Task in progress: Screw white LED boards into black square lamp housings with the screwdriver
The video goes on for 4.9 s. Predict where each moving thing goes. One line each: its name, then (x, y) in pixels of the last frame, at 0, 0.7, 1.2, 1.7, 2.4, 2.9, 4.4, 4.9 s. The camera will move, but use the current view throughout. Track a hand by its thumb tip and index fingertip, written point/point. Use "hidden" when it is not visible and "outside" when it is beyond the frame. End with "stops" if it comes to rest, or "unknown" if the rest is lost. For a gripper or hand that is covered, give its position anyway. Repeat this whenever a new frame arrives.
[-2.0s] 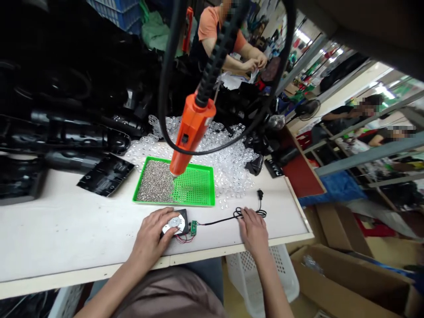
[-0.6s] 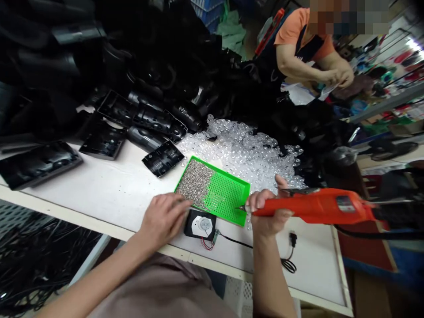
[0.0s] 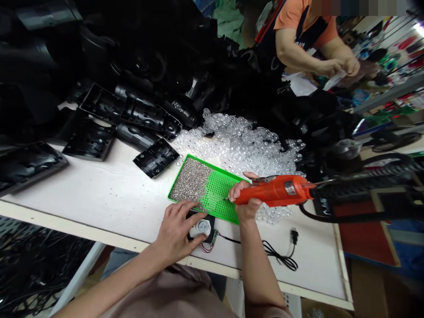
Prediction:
orange electric screwdriver: (273, 192) (320, 257) (290, 247) (341, 271) (337, 280) (347, 297) (275, 263) (281, 192)
left hand: (203, 230)/(205, 216) (203, 231)/(204, 220) (203, 234)/(203, 221) (200, 242)/(204, 225) (204, 258)/(206, 255) (199, 254)/(204, 235) (201, 233)/(204, 223) (200, 233)/(203, 221)
right hand: (257, 203)/(247, 176) (308, 291)/(272, 207) (261, 276)/(242, 216) (345, 316)/(278, 227) outside/(265, 252) outside/(278, 258) (256, 281)/(229, 221) (266, 201)/(256, 170)

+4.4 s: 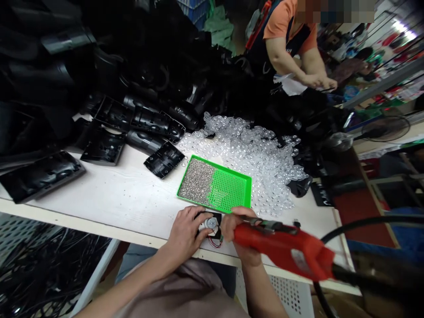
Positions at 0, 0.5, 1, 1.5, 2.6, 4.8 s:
orange electric screwdriver: (282, 247) (284, 182) (274, 182) (311, 235) (283, 248) hidden
black square lamp housing: (210, 224) (210, 224) (211, 223) (211, 225) (211, 224) (201, 227)
right hand: (266, 254)/(237, 209) (268, 189)/(257, 164) (257, 191)/(246, 170) (300, 253)/(269, 198) (273, 247)/(245, 206) unknown

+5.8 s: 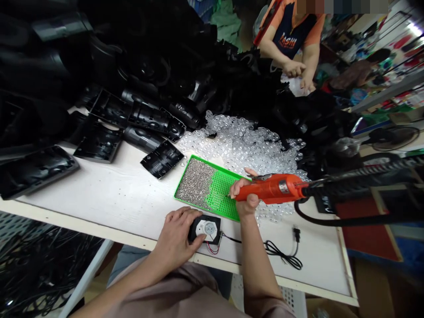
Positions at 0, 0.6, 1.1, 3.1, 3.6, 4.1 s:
orange electric screwdriver: (270, 190) (245, 290) (222, 297) hidden hidden hidden
white LED board with power cord: (207, 230) (204, 231) (202, 232) (214, 223) stops
black square lamp housing: (205, 230) (199, 235) (197, 236) (220, 243) stops
left hand: (200, 233)/(201, 215) (206, 242)/(203, 217) (205, 241)/(204, 218) unknown
right hand: (256, 195)/(250, 171) (249, 270)/(229, 209) (240, 274)/(223, 217) unknown

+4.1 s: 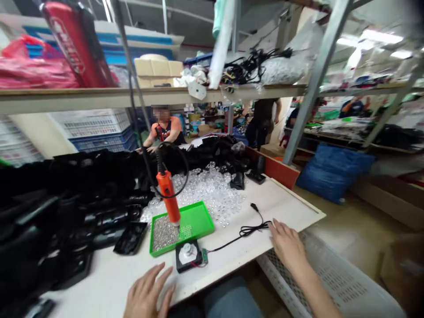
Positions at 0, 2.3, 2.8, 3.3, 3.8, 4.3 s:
white LED board with power cord: (188, 253) hidden hidden (205, 249) (204, 242) (229, 225)

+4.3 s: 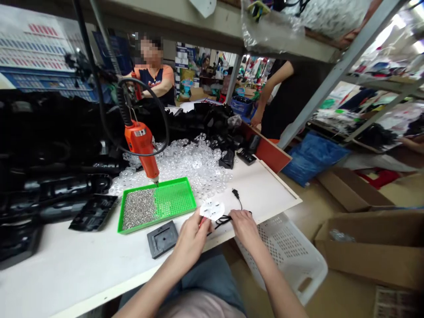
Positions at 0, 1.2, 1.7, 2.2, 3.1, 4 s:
white LED board with power cord: (212, 208) hidden hidden (202, 242) hidden outside

